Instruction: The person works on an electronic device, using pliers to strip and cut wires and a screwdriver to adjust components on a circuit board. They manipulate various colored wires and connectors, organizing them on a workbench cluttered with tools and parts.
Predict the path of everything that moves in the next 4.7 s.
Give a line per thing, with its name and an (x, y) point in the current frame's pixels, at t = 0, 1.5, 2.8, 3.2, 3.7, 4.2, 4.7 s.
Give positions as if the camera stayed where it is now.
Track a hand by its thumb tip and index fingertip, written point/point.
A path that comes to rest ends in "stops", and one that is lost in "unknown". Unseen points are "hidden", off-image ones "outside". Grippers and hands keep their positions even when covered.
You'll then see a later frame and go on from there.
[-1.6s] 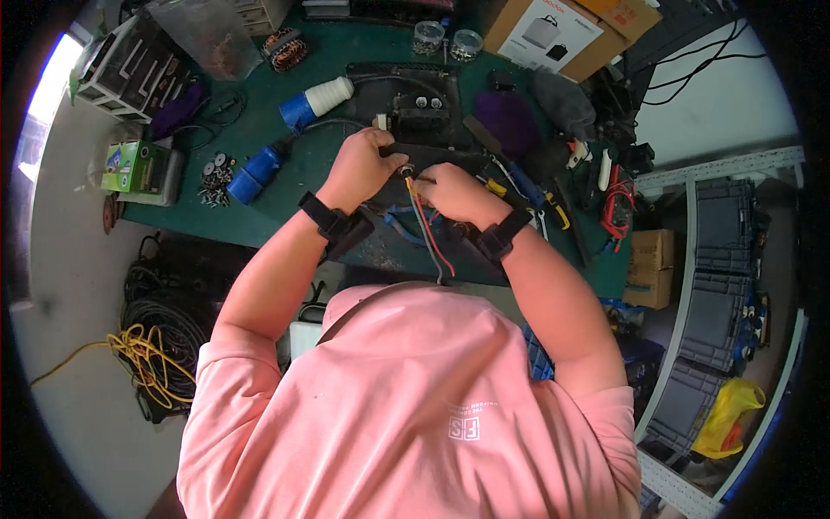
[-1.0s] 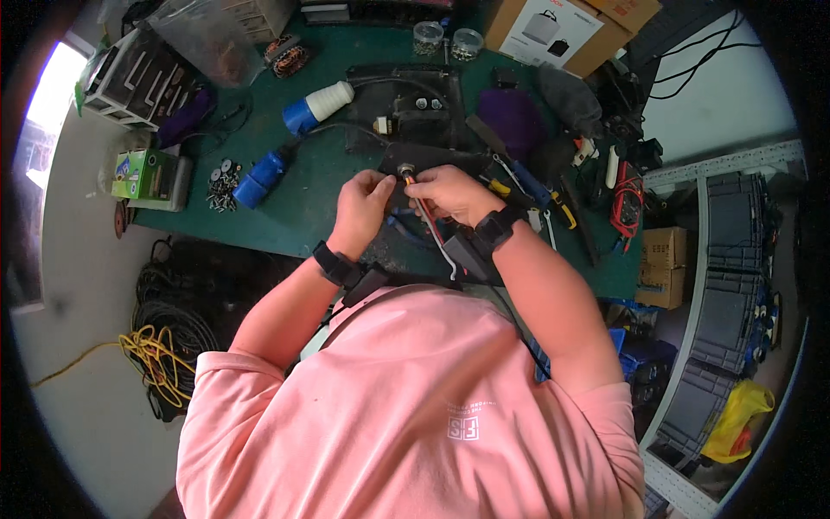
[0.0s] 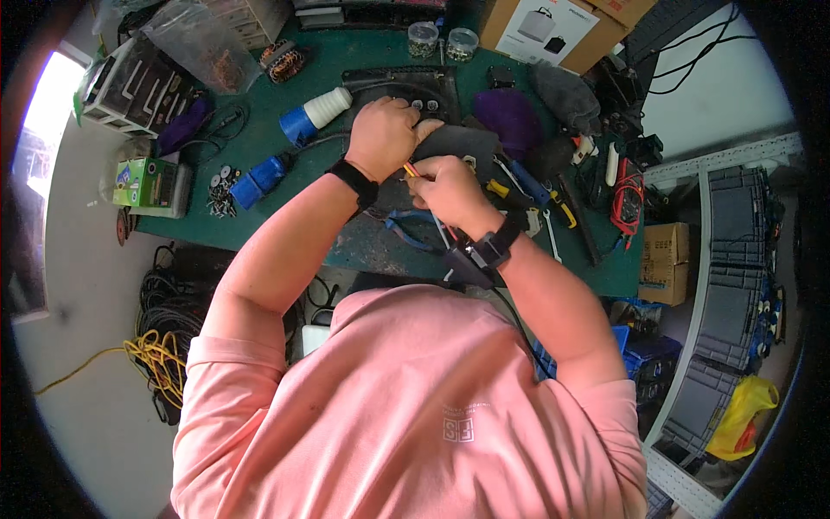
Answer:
black panel with cables and blue plugs: (451, 144) (449, 184) (435, 191) (438, 186) (440, 197) (431, 184) (419, 181)
left hand: (435, 128)/(411, 126) (420, 180)/(400, 188) (399, 201)/(397, 198) (419, 182)/(420, 197) (420, 190)/(437, 202) (417, 193)/(432, 179) (410, 171)/(429, 178)
right hand: (409, 179)/(409, 184) (435, 220)/(434, 223) (434, 209)/(417, 223) (429, 203)/(414, 219) (419, 215)/(416, 230) (415, 201)/(420, 205) (410, 194)/(396, 211)

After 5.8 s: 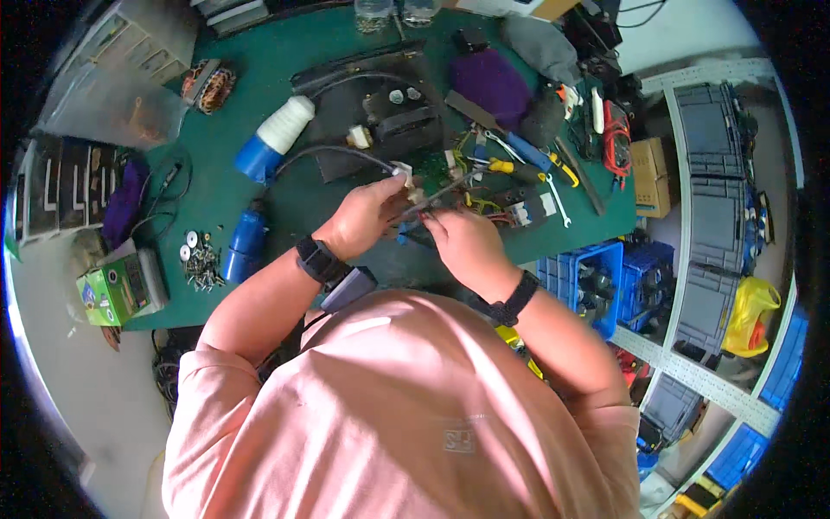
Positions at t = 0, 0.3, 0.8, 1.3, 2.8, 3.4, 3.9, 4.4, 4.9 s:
black panel with cables and blue plugs: (434, 196) (445, 197) (438, 193) (423, 148) (373, 113) (362, 124) (360, 128) (365, 131) (378, 135)
left hand: (408, 194)/(420, 189) (401, 204)/(413, 201) (411, 226)/(408, 205) (397, 172)/(389, 191) (303, 143)/(324, 146) (305, 151)/(316, 149) (310, 151)/(325, 151) (313, 154)/(327, 155) (312, 160)/(332, 153)
right hand: (428, 220)/(434, 223) (435, 226)/(435, 223) (423, 217)/(428, 210) (441, 173)/(443, 173) (434, 136)/(449, 144) (417, 159)/(429, 152) (416, 159)/(427, 157) (419, 165)/(428, 161) (432, 169)/(433, 156)

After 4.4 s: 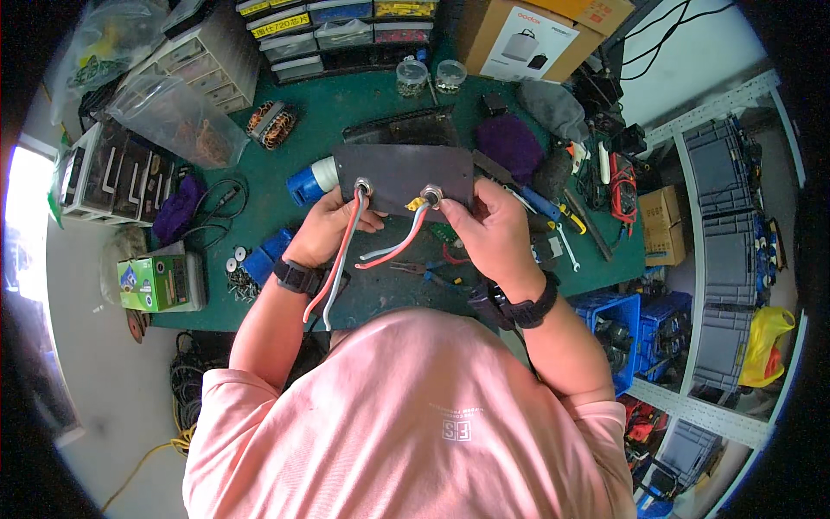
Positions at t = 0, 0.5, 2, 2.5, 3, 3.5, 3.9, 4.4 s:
black panel with cables and blue plugs: (403, 178) (413, 181) (389, 248) (340, 266) (360, 274) (376, 286) stops
left hand: (361, 193)/(370, 196) (360, 198)/(375, 195) (384, 270)/(329, 247) (341, 302)/(328, 294) (338, 303)/(341, 293) (338, 305)/(349, 291) (342, 300)/(351, 289) (337, 282)/(341, 278)
right hand: (443, 204)/(450, 201) (453, 208)/(455, 198) (432, 325)/(426, 315) (601, 281)/(598, 269) (601, 286)/(598, 273) (597, 286)/(594, 273) (595, 291)/(593, 279) (598, 291)/(597, 280)

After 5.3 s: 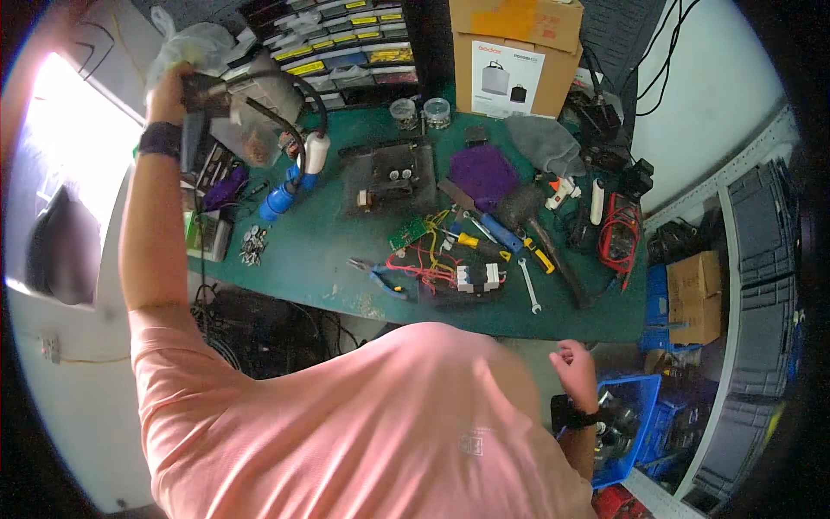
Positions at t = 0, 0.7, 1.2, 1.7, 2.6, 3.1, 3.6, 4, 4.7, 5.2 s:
black panel with cables and blue plugs: (205, 93) (258, 35) (296, 60) (354, 60) (433, 89) stops
left hand: (194, 65)/(194, 66) (248, 4)/(249, 7) (284, 48)/(285, 45) (342, 30)/(347, 37) (423, 85)/(401, 51) (298, 219)/(297, 209) (340, 269)/(344, 252) (393, 245)/(387, 235) (389, 233)/(375, 233) (414, 224)/(399, 219)
right hand: (553, 358)/(560, 347) (542, 378)/(555, 370) (541, 399)/(551, 391) (537, 416)/(548, 409) (528, 416)/(538, 409) (521, 390)/(527, 386) (521, 362)/(527, 356) (497, 364)/(503, 361) (474, 369)/(480, 363) (423, 362)/(430, 354)

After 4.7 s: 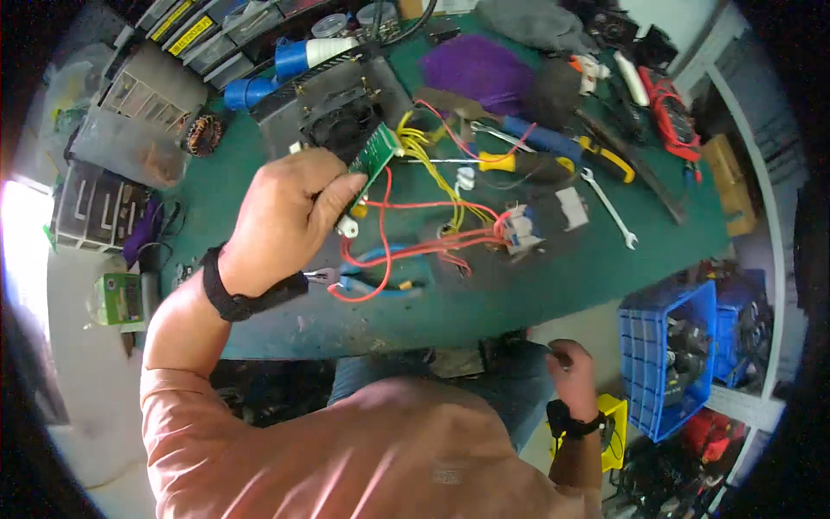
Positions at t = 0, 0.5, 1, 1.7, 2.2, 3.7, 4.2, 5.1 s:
green circuit board wired to a breaker: (373, 156) (400, 152) (368, 155) (368, 177) (364, 239) (350, 299) (343, 255) (343, 255)
left hand: (356, 180)/(329, 193) (402, 130)/(367, 142) (379, 130)/(355, 171) (347, 158)/(365, 182) (383, 277)/(361, 272) (368, 323)/(379, 281) (318, 251)/(312, 231) (328, 280)/(339, 261)
right hand: (548, 359)/(552, 348) (489, 389)/(496, 374) (451, 407)/(456, 388) (449, 414)/(455, 396) (461, 411)/(464, 396) (463, 413)/(468, 395) (467, 413)/(471, 398) (472, 416)/(476, 401)

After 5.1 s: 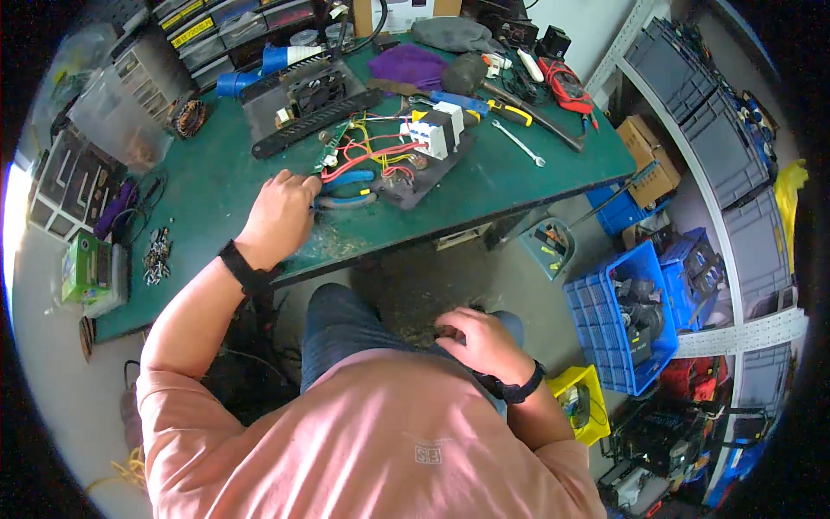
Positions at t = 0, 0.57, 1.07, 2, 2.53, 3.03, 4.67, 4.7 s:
green circuit board wired to a breaker: (333, 145) (333, 145) (333, 145) (333, 139) (315, 123) (323, 147) (392, 143) (391, 143)
blue-handled long-nose pliers: (338, 192) (304, 206) (275, 236) (486, 298) (501, 291) (506, 272) (541, 299) (541, 298)
left hand: (302, 212)/(312, 193) (287, 226)/(292, 200) (273, 250)/(280, 228) (323, 190)/(325, 171) (326, 129)/(316, 122) (317, 192)/(317, 178) (383, 151)/(382, 136) (385, 151)/(383, 136)
right hand: (442, 340)/(442, 324) (443, 340)/(444, 325) (375, 287)/(365, 243) (469, 318)/(475, 301) (487, 313)/(484, 305) (497, 300)/(492, 280) (510, 319)/(502, 304) (510, 319)/(502, 304)

